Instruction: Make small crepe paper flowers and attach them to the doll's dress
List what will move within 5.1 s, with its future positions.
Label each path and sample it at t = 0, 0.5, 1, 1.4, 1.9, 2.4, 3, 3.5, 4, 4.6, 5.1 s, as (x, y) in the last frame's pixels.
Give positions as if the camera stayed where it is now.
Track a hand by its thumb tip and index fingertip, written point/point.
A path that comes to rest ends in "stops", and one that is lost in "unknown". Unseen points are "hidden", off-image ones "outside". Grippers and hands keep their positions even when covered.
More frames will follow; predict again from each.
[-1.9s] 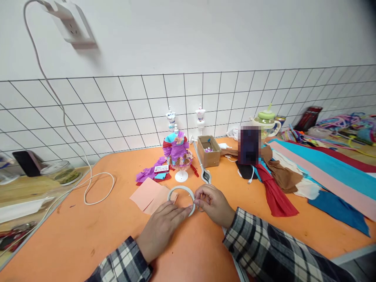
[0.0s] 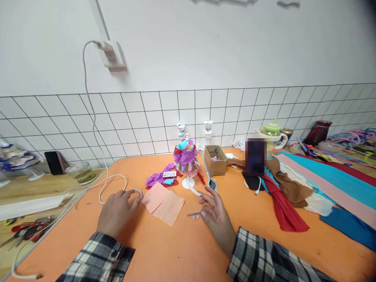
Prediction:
white tape roll: (132, 198) (134, 206) stops
pink crepe paper square: (154, 197) (154, 197) (159, 194) (162, 193) (163, 209) stops
pink crepe paper square: (170, 208) (170, 208) (177, 196) (181, 188) (183, 194) stops
white tape strip: (194, 192) (175, 200) (194, 183) (191, 182) (186, 189) (175, 199) (190, 215) (191, 211) (190, 222) (191, 224) (192, 215)
left hand: (147, 196)/(144, 197) (167, 191)/(170, 189) unknown
right hand: (202, 210)/(206, 189) (189, 225)/(187, 199) (198, 208)/(199, 183) (196, 210)/(194, 186) (195, 217)/(196, 188) (188, 225)/(187, 195) (191, 211)/(191, 210) (192, 211)/(194, 212) (191, 217)/(193, 217) (192, 216)/(192, 217) (192, 212)/(191, 205)

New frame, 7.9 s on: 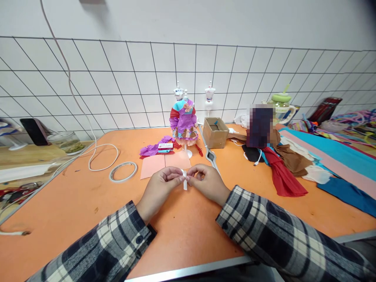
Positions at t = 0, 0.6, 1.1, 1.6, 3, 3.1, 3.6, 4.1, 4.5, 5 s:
white tape strip: (185, 181) (184, 184) (185, 179) (186, 183) (184, 178) (184, 176) (184, 176) (183, 176) (182, 168) (183, 170)
left hand: (188, 178)/(184, 175) (187, 181)/(183, 176) (185, 175)/(180, 171) (188, 180)/(184, 175) (185, 177)/(180, 169) (184, 176)/(179, 168) (186, 177)/(180, 169) (184, 177)/(179, 168) (182, 174)/(175, 160) (187, 176)/(177, 165)
right hand: (187, 178)/(187, 178) (188, 181)/(186, 182) (187, 177)/(186, 170) (187, 180)/(189, 182) (189, 179)/(187, 179) (188, 176)/(189, 170) (187, 179)/(188, 180) (188, 180)/(186, 181) (188, 176)/(187, 171) (187, 177)/(188, 177)

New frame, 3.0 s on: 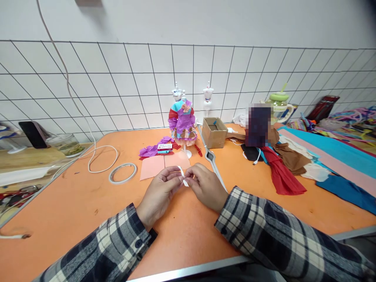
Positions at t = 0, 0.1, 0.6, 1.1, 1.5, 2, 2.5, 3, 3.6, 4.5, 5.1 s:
white tape strip: (184, 179) (183, 176) (184, 177) (182, 176) (182, 168) (182, 170) (181, 169) (182, 172) (167, 160) (177, 168) (179, 178)
narrow white tape piece: hidden hidden hidden hidden hidden hidden hidden hidden (223, 166) (210, 164) (211, 164)
left hand: (185, 177)/(179, 169) (184, 176)/(178, 168) (186, 177)/(180, 169) (184, 177)/(178, 168) (181, 174)/(175, 161) (186, 176)/(177, 165) (185, 175)/(176, 165) (186, 179)/(178, 168) (172, 167)/(169, 161) (179, 171)/(177, 165) (179, 170)/(178, 172)
right hand: (188, 179)/(186, 179) (187, 176)/(189, 170) (186, 179)/(187, 180) (187, 180)/(186, 181) (187, 177)/(186, 171) (186, 177)/(188, 177) (184, 178)/(187, 174) (189, 181)/(186, 182) (216, 161)/(225, 168) (212, 165)/(221, 166) (212, 161)/(218, 155)

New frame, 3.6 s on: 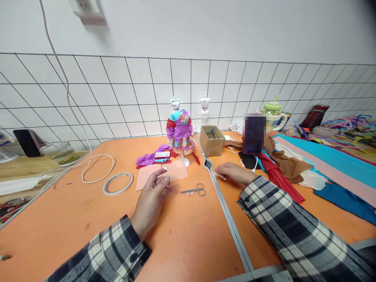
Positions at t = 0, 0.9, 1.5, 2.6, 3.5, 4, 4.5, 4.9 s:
white tape strip: (164, 170) (175, 178) (177, 190) (162, 178) (176, 187) (180, 189) (189, 193) (185, 192)
narrow white tape piece: (221, 176) (209, 174) (209, 173) (216, 174) stops
narrow white tape piece: hidden hidden hidden (183, 190) (191, 194) (212, 180) (211, 174) (214, 178)
left hand: (169, 177)/(166, 171) (177, 182)/(175, 175) (176, 181)/(175, 183) (165, 174)/(168, 169) (179, 187)/(179, 192) (181, 189)/(182, 192) (187, 195)/(189, 197) (186, 192)/(189, 193)
right hand: (214, 170)/(223, 177) (210, 174)/(219, 175) (210, 171)/(216, 164) (191, 191)/(190, 192) (190, 194)/(185, 199) (212, 174)/(208, 167) (213, 177)/(212, 172) (212, 167)/(215, 164)

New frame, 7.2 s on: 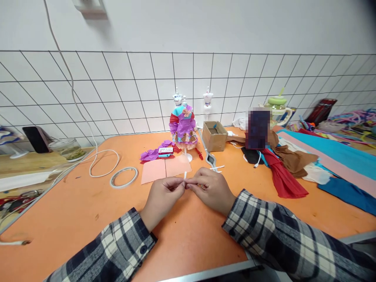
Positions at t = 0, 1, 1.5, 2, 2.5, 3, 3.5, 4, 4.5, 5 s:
white tape strip: (185, 177) (187, 179) (186, 177) (186, 178) (185, 179) (184, 181) (186, 181) (184, 184) stops
left hand: (185, 185)/(190, 187) (189, 185)/(193, 186) (188, 186)/(193, 187) (188, 184)/(190, 188) (185, 187)/(190, 189) (186, 189)/(189, 193) (187, 187)/(193, 189) (187, 186)/(190, 191) (188, 188)/(191, 195) (185, 190)/(188, 197)

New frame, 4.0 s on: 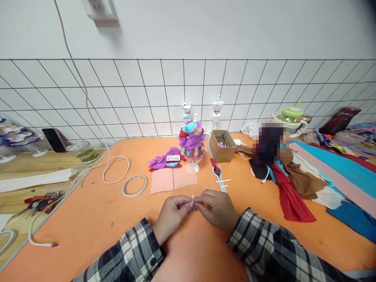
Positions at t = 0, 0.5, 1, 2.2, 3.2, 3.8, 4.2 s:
white tape strip: (193, 201) (193, 200) (192, 201) (197, 212) (196, 208) (197, 207) (199, 208)
left hand: (195, 204)/(198, 207) (196, 206)/(199, 211) (193, 207)/(196, 213) (195, 217)/(202, 221) (193, 210)/(199, 213) (194, 210)/(200, 212) (196, 210)/(203, 211)
right hand: (198, 204)/(193, 203) (199, 203)/(196, 204) (198, 205)/(194, 205) (209, 185)/(210, 186) (215, 154)/(209, 151) (197, 207)/(195, 206) (203, 205)/(202, 207)

